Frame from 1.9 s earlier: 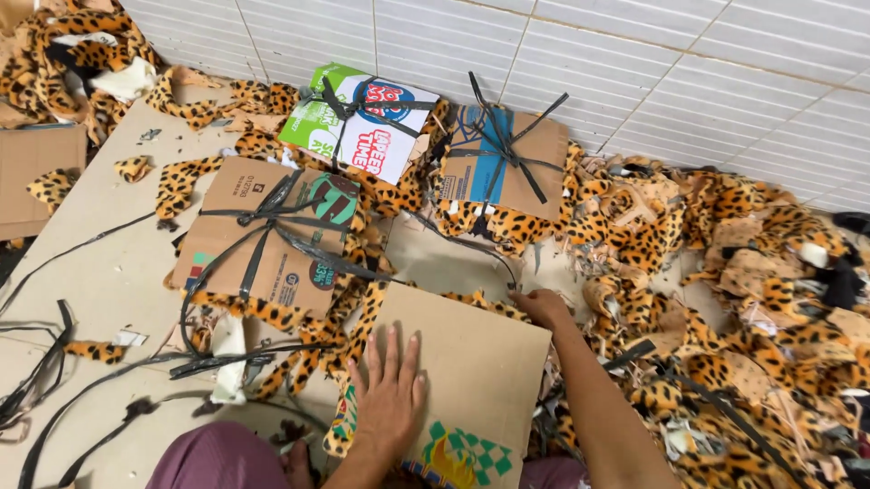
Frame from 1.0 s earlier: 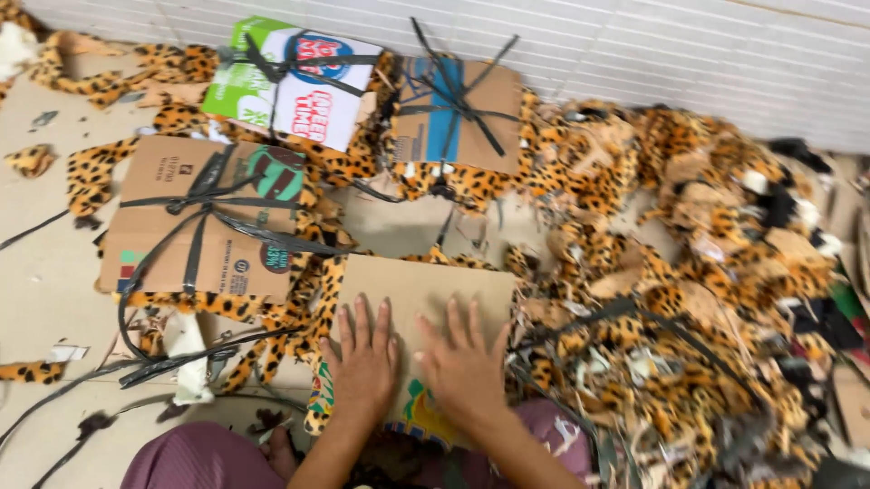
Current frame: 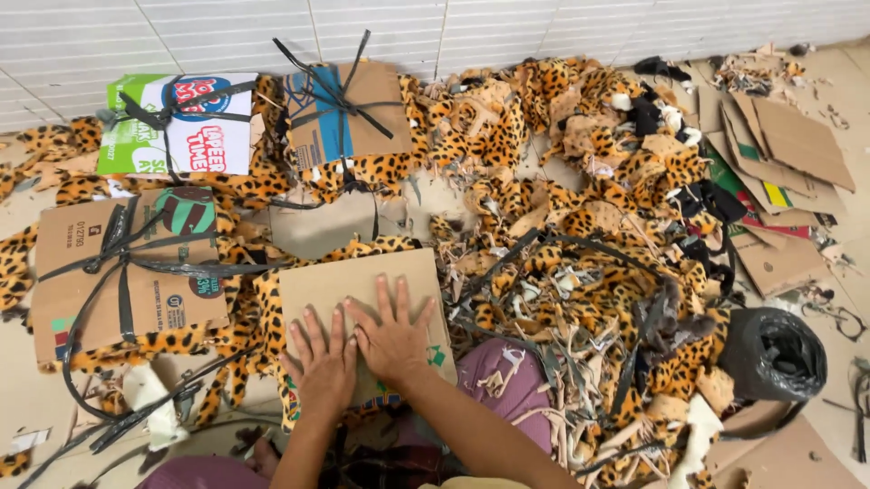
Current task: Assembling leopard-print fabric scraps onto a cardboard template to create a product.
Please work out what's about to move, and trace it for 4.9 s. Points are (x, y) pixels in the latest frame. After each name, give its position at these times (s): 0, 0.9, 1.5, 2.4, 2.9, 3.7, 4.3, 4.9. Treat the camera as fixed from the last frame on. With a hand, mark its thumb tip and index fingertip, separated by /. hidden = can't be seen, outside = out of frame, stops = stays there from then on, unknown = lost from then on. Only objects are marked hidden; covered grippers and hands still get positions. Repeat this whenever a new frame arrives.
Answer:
notched leopard-print scrap: hidden hidden (703, 360) (560, 381) (624, 378) outside (340, 477) (340, 393)
black plastic strap: (593, 246) (593, 246) (593, 246) (489, 262) (428, 346) (400, 344) (553, 248) (553, 248)
left hand: (353, 345)/(334, 312) (410, 363)/(388, 323) (617, 441)/(610, 395) (510, 380)/(506, 368) (520, 396)/(517, 421) (353, 445)/(399, 414) (294, 432)/(351, 399) (302, 423)/(369, 404)
right hand: (356, 329)/(350, 299) (404, 355)/(404, 312) (648, 391)/(674, 371) (575, 396)/(579, 391) (696, 372)/(694, 370) (416, 378)/(421, 362) (580, 227)/(589, 223) (387, 342)/(378, 303)

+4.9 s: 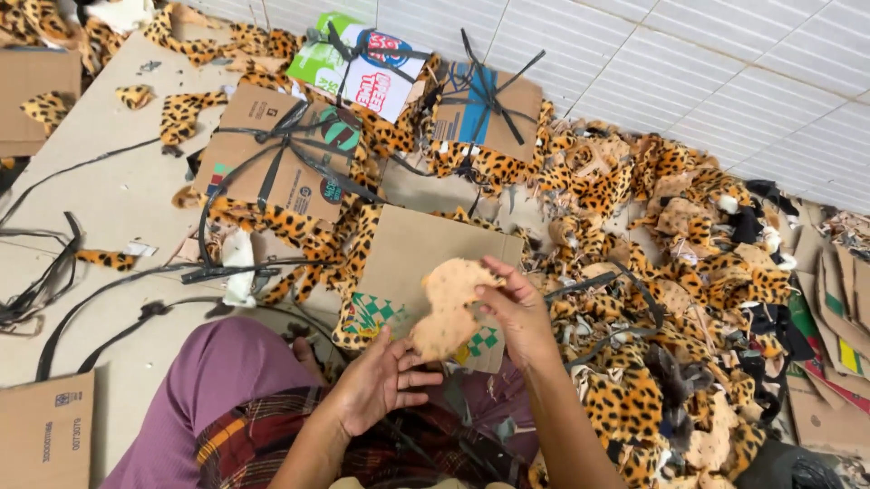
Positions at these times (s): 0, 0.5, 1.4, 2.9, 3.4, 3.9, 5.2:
notched leopard-print scrap: (451, 306) (432, 310) (431, 309) (410, 235) (425, 239) stops
curved leopard-print scrap: (623, 405) (623, 405) (623, 405) (623, 405) (623, 405) (623, 405) (581, 447)
left hand: (381, 325)/(431, 341) (415, 329)/(426, 326) (399, 314)/(407, 298) (414, 290)/(401, 255) (459, 337)/(465, 285) (526, 391)/(536, 352) (535, 429)/(546, 415)
right hand: (478, 294)/(483, 261) (431, 363)/(423, 339) (475, 306)/(481, 265) (414, 268)/(424, 241) (466, 310)/(471, 286) (592, 399)/(598, 393) (582, 410)/(575, 403)

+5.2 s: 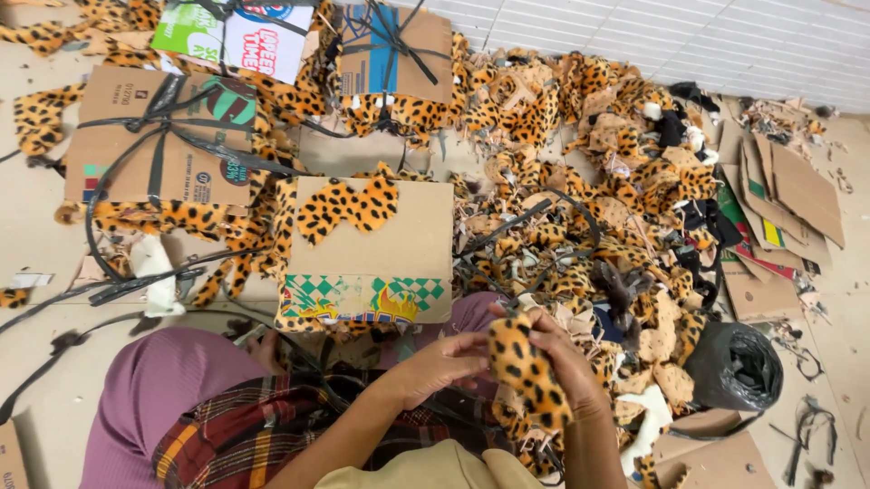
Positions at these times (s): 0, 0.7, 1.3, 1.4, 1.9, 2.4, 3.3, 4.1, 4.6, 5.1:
curved leopard-print scrap: (527, 369) (511, 376) (373, 228) (339, 215) (328, 256) (346, 257) (314, 269) (329, 265) stops
long leopard-print strip: hidden hidden hidden hidden hidden hidden hidden hidden (598, 285) (432, 334)
left hand: (488, 363)/(499, 347) (469, 353)/(482, 343) (300, 255)/(305, 236) (283, 244)/(281, 229) (291, 283)/(273, 261) (385, 308)/(376, 268) (333, 310)/(312, 272) (469, 312)/(472, 273) (489, 305)/(486, 269) (436, 323)/(446, 290)
right hand: (529, 334)/(522, 329) (521, 399)/(508, 322) (404, 220)/(407, 194) (372, 227)/(381, 207) (362, 268)/(371, 230) (423, 285)/(434, 251) (342, 305)/(331, 271) (572, 297)/(565, 276) (625, 273)/(628, 275) (442, 374)/(434, 372)

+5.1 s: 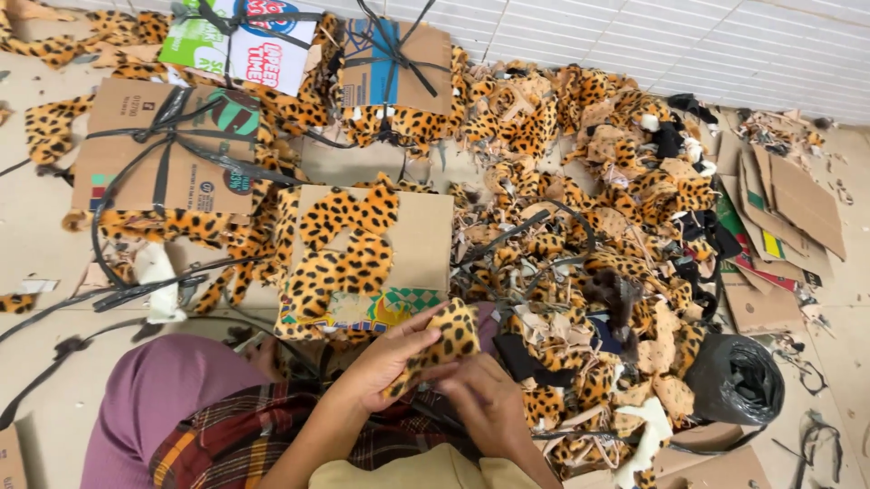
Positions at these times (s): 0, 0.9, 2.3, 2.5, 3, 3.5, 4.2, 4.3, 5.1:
long leopard-print strip: (435, 346) (426, 251) (433, 266) stops
small leopard-print scrap: hidden hidden hidden (590, 375) (593, 372) (473, 353) (406, 255) (399, 246) (401, 234)
left hand: (439, 335)/(451, 304) (420, 331)/(418, 299) (494, 380)/(502, 359) (490, 376)/(495, 357) (503, 372)/(512, 349) (460, 362)/(466, 360) (390, 282)/(378, 249) (389, 281)/(373, 245) (471, 360)/(477, 336)
right hand: (443, 386)/(435, 383) (453, 225)/(454, 194) (570, 370)/(567, 361) (546, 374)/(548, 367) (645, 358)/(626, 350) (522, 317)/(499, 313) (404, 222)/(402, 189) (403, 214)/(399, 182) (541, 364)/(547, 352)

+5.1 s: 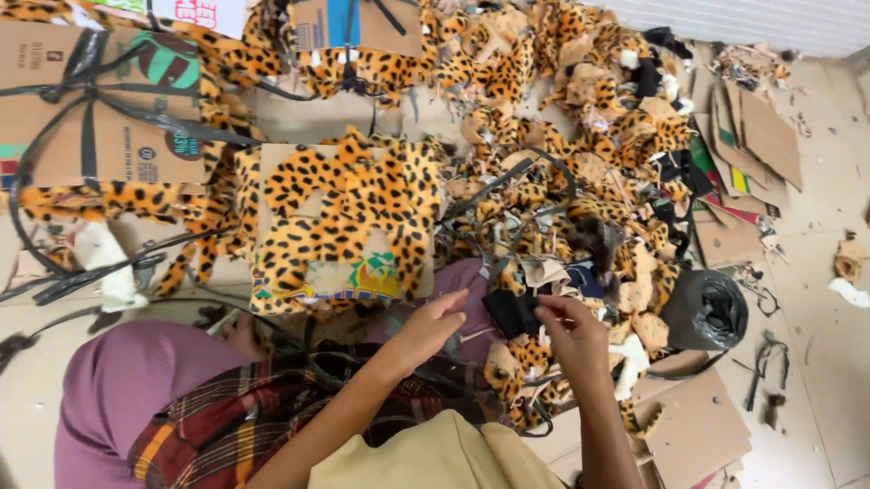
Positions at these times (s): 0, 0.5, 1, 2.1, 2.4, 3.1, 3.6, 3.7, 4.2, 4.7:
black fabric piece: (514, 312) (581, 301) (679, 280) (311, 229) (348, 251) (347, 248) (353, 251) (348, 259) stops
bent leopard-print scrap: hidden hidden hidden hidden hidden hidden hidden hidden (529, 333) (463, 341)
left hand: (464, 316)/(468, 290) (453, 310)/(457, 283) (465, 309)/(469, 280) (222, 288)/(260, 261) (234, 285)/(263, 263) (319, 260)/(296, 240) (362, 278)/(338, 247) (401, 295)/(385, 256) (461, 338)/(461, 299) (448, 351)/(463, 335)
right hand: (534, 314)/(540, 301) (613, 294)/(611, 284) (761, 273)/(761, 261) (363, 213)/(366, 210) (404, 257)/(417, 228) (315, 258)/(306, 220) (347, 272)/(340, 233) (394, 282)/(392, 253) (535, 334)/(536, 329) (471, 334)/(462, 345)

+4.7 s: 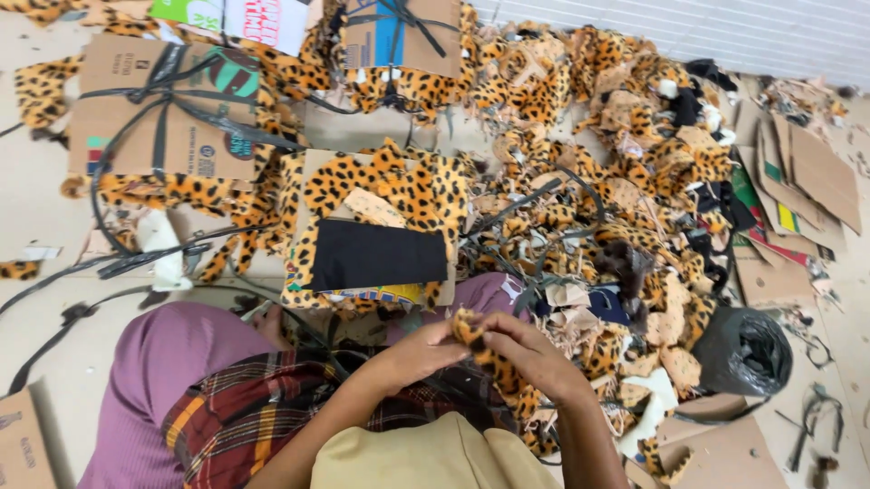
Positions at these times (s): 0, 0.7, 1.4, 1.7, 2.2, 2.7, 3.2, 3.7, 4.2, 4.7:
bent leopard-print scrap: (478, 342) (386, 289) (349, 219) (353, 221) (364, 221) stops
tapered leopard-print scrap: hidden hidden hidden hidden hidden (520, 394) (520, 394) (530, 387) (472, 321) (413, 213)
left hand: (462, 352)/(478, 339) (334, 261)/(343, 259) (345, 229)/(321, 204) (352, 238)/(331, 215) (449, 286)/(441, 247) (517, 368)/(530, 327) (512, 364)/(522, 330) (506, 355)/(515, 320) (441, 318)/(459, 311) (377, 293)/(381, 275)
right hand: (487, 336)/(477, 347) (397, 342)/(410, 330) (352, 242)/(346, 206) (357, 245)/(347, 215) (453, 293)/(449, 257) (543, 367)/(554, 357) (548, 380)/(552, 381) (573, 400)/(582, 408) (494, 307)/(499, 306) (421, 170)/(429, 162)

